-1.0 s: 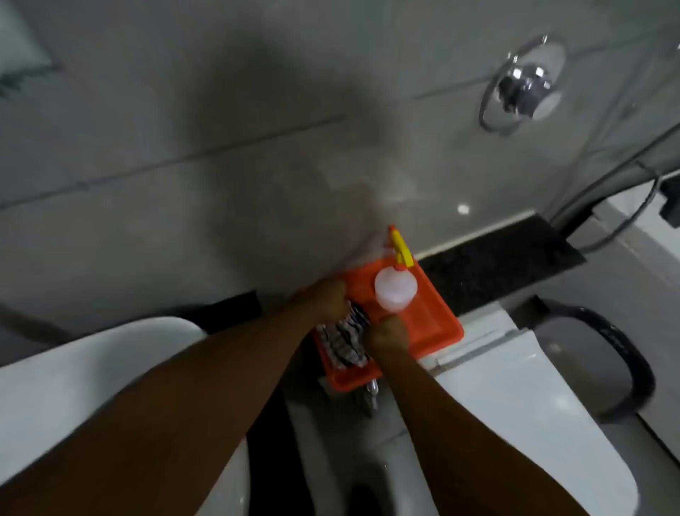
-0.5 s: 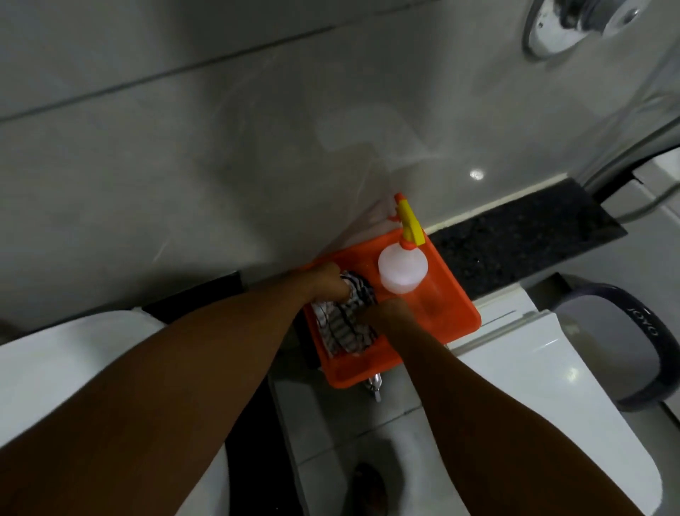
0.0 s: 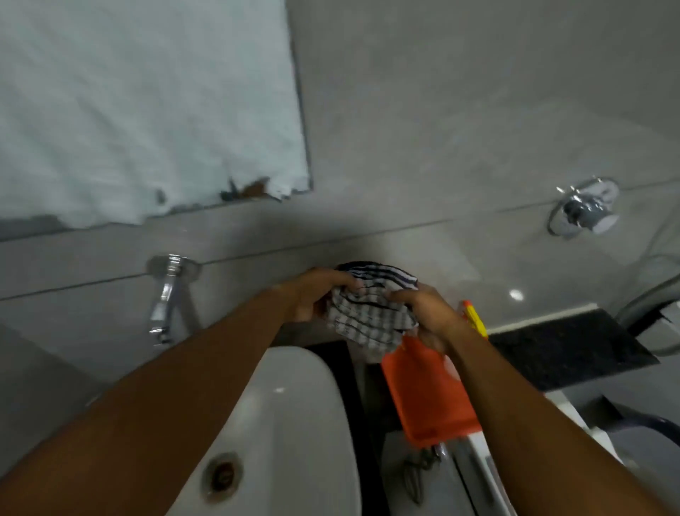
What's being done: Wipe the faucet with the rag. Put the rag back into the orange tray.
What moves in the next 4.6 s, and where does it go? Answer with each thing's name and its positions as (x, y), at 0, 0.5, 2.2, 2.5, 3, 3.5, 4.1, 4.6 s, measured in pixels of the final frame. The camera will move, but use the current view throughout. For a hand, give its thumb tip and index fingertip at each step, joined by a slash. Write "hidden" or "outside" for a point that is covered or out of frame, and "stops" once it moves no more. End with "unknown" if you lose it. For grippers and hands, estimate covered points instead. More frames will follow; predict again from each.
black and white checkered rag: (371, 306) (153, 276) (170, 378) (195, 346) (195, 303) (201, 398) (289, 396) (428, 386)
left hand: (365, 293)/(366, 298) (129, 269)/(101, 277) (179, 369)/(182, 352) (199, 320)/(198, 320) (201, 274)/(196, 288) (209, 384)/(201, 371) (262, 407)/(279, 384) (420, 364)/(418, 342)
right hand: (383, 300)/(374, 282) (177, 280)/(189, 266) (255, 263)/(241, 226) (254, 264)/(240, 227) (254, 265)/(244, 228) (239, 294)/(242, 247) (301, 383)/(297, 371) (430, 413)/(427, 407)

